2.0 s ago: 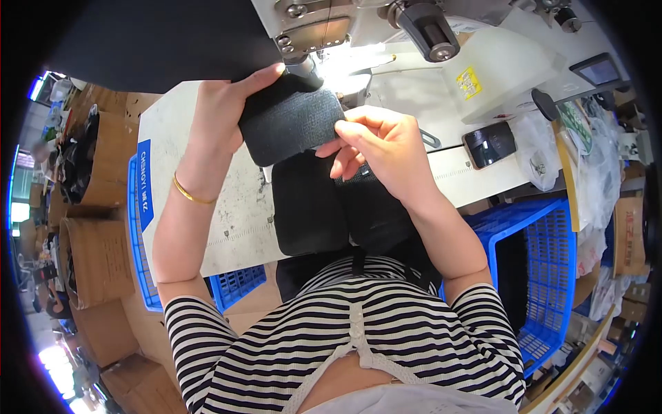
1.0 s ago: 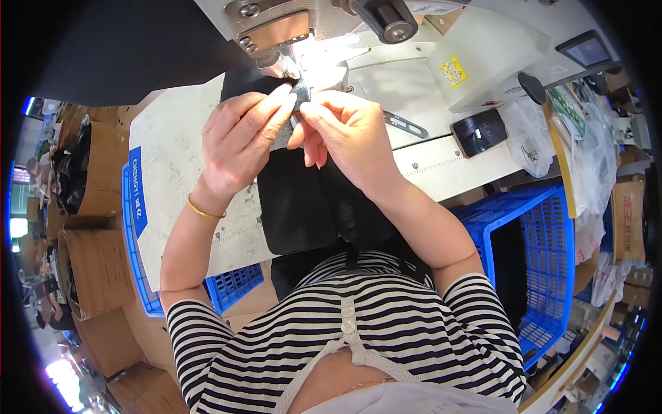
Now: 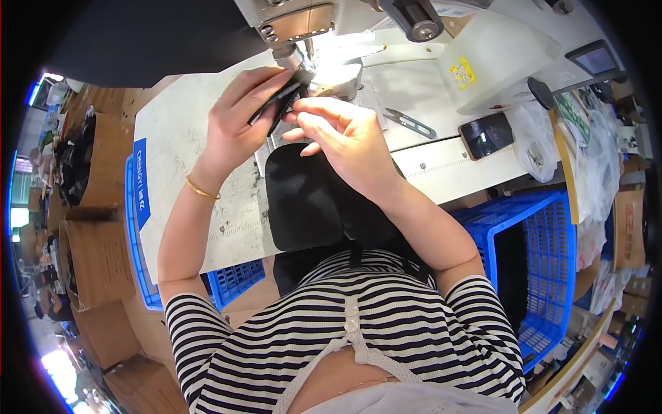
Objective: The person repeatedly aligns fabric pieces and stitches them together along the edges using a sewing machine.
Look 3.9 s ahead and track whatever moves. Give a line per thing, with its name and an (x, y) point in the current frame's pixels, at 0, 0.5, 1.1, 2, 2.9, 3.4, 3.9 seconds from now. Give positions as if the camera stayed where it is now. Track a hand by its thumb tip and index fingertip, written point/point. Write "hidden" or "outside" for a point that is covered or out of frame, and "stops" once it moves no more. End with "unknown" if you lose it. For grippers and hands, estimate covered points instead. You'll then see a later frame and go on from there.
black layered fabric piece: (277, 95) (258, 107) (276, 123) (245, 95) (265, 69) (268, 92) (273, 108)
left hand: (271, 99)/(288, 77) (293, 128)/(311, 94) (300, 175)/(313, 153) (295, 119)/(303, 93) (281, 103)/(296, 78) (266, 127)/(297, 96) (301, 152)/(314, 120)
right hand: (302, 118)/(291, 107) (312, 123)/(296, 122) (330, 148)/(323, 159) (324, 101)/(315, 114) (327, 118)/(316, 128) (294, 123)/(291, 138) (321, 129)/(306, 132)

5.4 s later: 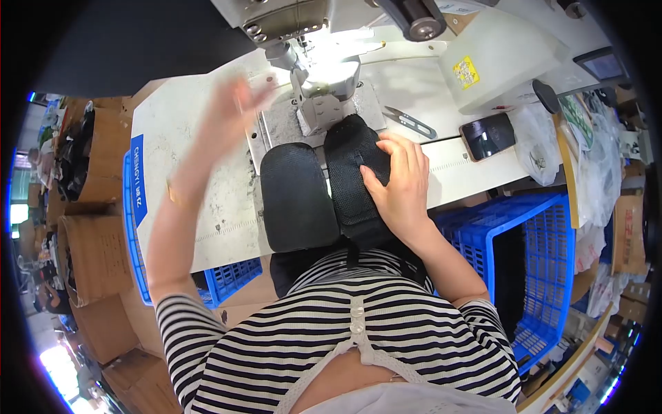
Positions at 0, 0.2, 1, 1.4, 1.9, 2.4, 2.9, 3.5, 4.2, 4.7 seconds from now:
black rounded fabric piece: (298, 197) (304, 198) (266, 150) (271, 127) (273, 103) (278, 100) (260, 83) (264, 72) (248, 105) (279, 114)
black mesh fabric piece: (359, 178) (357, 177) (288, 130) (283, 123) (273, 106) (280, 102) hidden hidden hidden (318, 119)
left hand: (267, 96)/(254, 80) (301, 196)/(275, 151) (255, 140)/(241, 116) (261, 105)/(255, 87) (263, 51)/(255, 41) (270, 124)/(269, 93) (279, 117)/(293, 90) (292, 103)/(292, 79) (276, 131)/(298, 99) (286, 154)/(300, 132)
right hand: (368, 169)/(382, 144) (371, 168)/(381, 150) (349, 184)/(348, 174) (342, 167)/(339, 148) (325, 111)/(317, 115) (322, 116)/(313, 121) (317, 99)/(306, 109) (317, 112)/(304, 116) (304, 120)/(293, 124) (325, 150)/(313, 155)

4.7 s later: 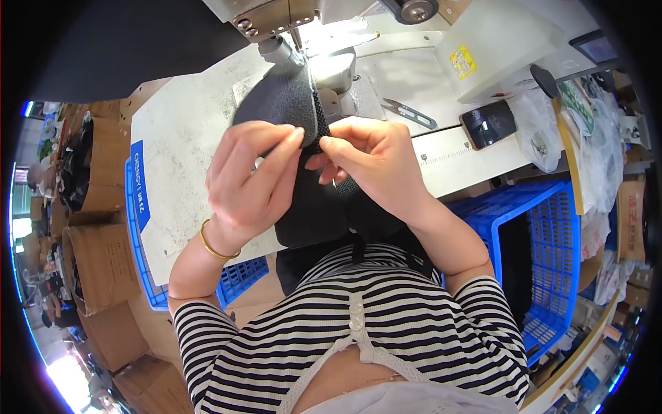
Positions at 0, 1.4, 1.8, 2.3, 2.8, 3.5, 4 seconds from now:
black rounded fabric piece: (275, 109) (227, 93) (229, 94) (225, 93) (235, 89) (269, 102) (265, 98)
black mesh fabric piece: (316, 112) hidden hidden hidden hidden (269, 102) (265, 98)
left hand: (285, 149)/(297, 125) (281, 105)/(289, 75) (284, 104)/(292, 72) (286, 105)/(291, 74) (275, 103)/(284, 71) (289, 148)/(304, 111) (293, 138)/(303, 100)
right hand: (324, 143)/(312, 148) (321, 97)/(306, 109) (320, 106)/(306, 119) (312, 119)/(299, 133) (316, 124)/(303, 136) (312, 136)/(296, 130) (316, 120)/(301, 117)

